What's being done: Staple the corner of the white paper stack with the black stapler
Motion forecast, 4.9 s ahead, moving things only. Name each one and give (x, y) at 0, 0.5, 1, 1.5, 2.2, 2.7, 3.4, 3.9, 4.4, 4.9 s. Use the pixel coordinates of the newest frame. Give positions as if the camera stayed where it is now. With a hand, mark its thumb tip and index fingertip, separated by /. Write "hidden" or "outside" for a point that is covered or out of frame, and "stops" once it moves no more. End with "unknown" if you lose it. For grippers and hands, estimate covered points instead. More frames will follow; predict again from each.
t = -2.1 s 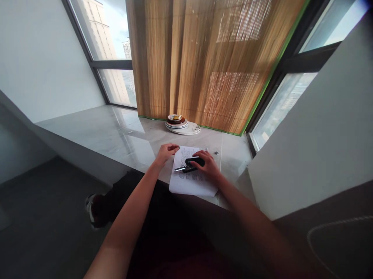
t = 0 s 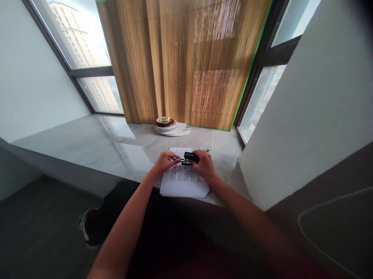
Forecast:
black stapler: (191, 159) (191, 159) (182, 163) (193, 172) (202, 171) (202, 171) (202, 171) (186, 165) stops
left hand: (182, 160)/(182, 158) (178, 162)/(178, 157) (170, 150)/(168, 149) (170, 149)/(169, 151) unknown
right hand: (191, 159)/(190, 155) (189, 160)/(188, 155) (179, 165)/(181, 158) (189, 174)/(192, 169) (197, 156)/(197, 150) (167, 152)/(168, 144) (187, 148)/(187, 147) (186, 168)/(183, 162) (193, 155)/(189, 156) (199, 158)/(192, 156)

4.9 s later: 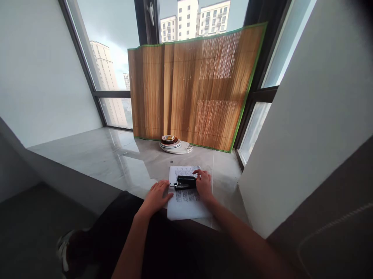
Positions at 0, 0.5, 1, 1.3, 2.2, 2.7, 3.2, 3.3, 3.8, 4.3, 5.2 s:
small strip of staples: hidden hidden hidden hidden (167, 187) (171, 190) (198, 162) (205, 156) (215, 163) hidden hidden
left hand: (170, 193)/(171, 184) (167, 186)/(166, 177) (166, 185)/(168, 181) (165, 184)/(168, 182) (171, 187)/(168, 184) (176, 193)/(170, 189) (165, 181)/(165, 187) (165, 181)/(165, 187) (166, 168)/(166, 172) (172, 163)/(175, 161) (171, 155)/(169, 157)
right hand: (199, 177)/(193, 174) (184, 183)/(184, 178) (185, 186)/(176, 187) (184, 187)/(176, 188) (179, 190)/(179, 182) (175, 197)/(172, 194) (197, 163)/(196, 164) (204, 157)/(203, 159) (214, 162)/(214, 163) (197, 163)/(198, 165) (191, 169)/(191, 170)

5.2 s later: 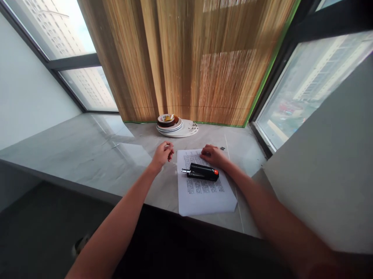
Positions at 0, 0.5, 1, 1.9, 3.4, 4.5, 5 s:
black stapler: (203, 172) (203, 172) (203, 172) (200, 170) (198, 168) (218, 150) (216, 156)
white printed paper stack: (205, 183) (205, 183) (205, 183) (205, 183) (205, 183) (187, 185) (192, 189)
left hand: (176, 144)/(173, 147) (178, 138)/(179, 140) (187, 143)/(188, 144) (184, 168)/(187, 165) (183, 171)/(184, 170) (192, 171)/(193, 164) (200, 174)/(203, 163)
right hand: (201, 156)/(202, 156) (202, 156)/(203, 156) (202, 156)/(203, 156) (201, 179)/(200, 172) (199, 175)/(200, 170) (217, 152)/(215, 145) (213, 161)/(208, 155)

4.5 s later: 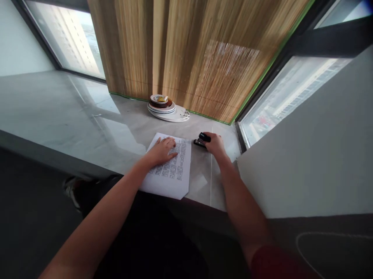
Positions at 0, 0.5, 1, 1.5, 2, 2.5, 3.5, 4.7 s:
black stapler: (203, 140) (200, 145) (201, 146) (197, 143) (195, 143) (194, 143) (199, 133) (167, 150)
white printed paper stack: (168, 167) (172, 170) (177, 165) stops
left hand: (176, 154)/(177, 148) (183, 158)/(187, 149) (183, 159)/(191, 150) (185, 161)/(192, 151) (185, 161)/(192, 151) (186, 162)/(192, 152) (169, 136)/(174, 133) (157, 129)/(161, 132)
right hand: (202, 141)/(202, 135) (196, 148)/(194, 142) (198, 150)/(195, 144) (194, 145)/(189, 135) (194, 143)/(189, 138) (193, 144)/(188, 140) (198, 139)/(198, 134) (161, 133)/(161, 129)

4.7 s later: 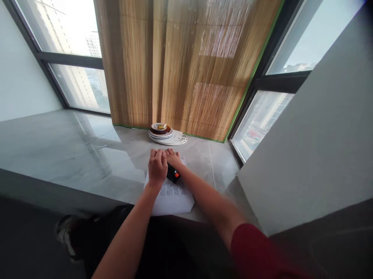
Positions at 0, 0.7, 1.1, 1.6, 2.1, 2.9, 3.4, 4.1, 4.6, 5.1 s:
black stapler: (173, 173) (173, 173) (184, 169) (186, 171) (185, 172) (180, 166) (180, 164) (186, 168) (184, 171) (184, 171)
left hand: (163, 153)/(166, 156) (170, 165)/(174, 164) (176, 171)/(175, 166) (175, 178)/(176, 166) (174, 179)/(175, 162) (167, 159)/(174, 162) (166, 161)/(170, 160) (182, 164)/(175, 161) (163, 152)/(164, 152) (158, 155)/(162, 156)
right hand: (164, 157)/(164, 153) (181, 161)/(178, 157) (182, 175)/(184, 170) (192, 168)/(185, 166) (192, 168)/(187, 163) (187, 168)/(176, 168) (188, 166)/(178, 166) (181, 171)/(182, 161) (202, 159)/(201, 160) (205, 159)/(203, 156)

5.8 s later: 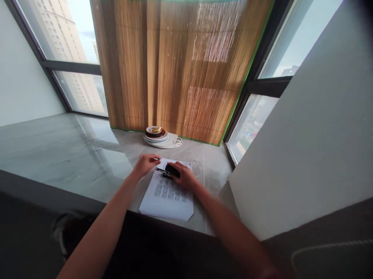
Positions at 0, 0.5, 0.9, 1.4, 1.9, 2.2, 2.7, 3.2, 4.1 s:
black stapler: (172, 171) (173, 171) (172, 172) (178, 170) (172, 177) (171, 172) (169, 174) (174, 177) (201, 168)
left hand: (161, 162)/(161, 158) (163, 171)/(165, 171) (163, 172)/(164, 172) (161, 171)/(162, 171) (167, 179)/(168, 168) (166, 170)/(165, 163) (159, 165)/(161, 163) (158, 164)/(161, 163) (178, 180)/(182, 172)
right hand: (170, 176)/(167, 164) (171, 176)/(167, 165) (171, 175)/(167, 165) (174, 172)/(173, 163) (168, 180)/(166, 170) (167, 175)/(167, 165) (167, 178)/(166, 168) (176, 168)/(176, 165) (202, 169)/(197, 162)

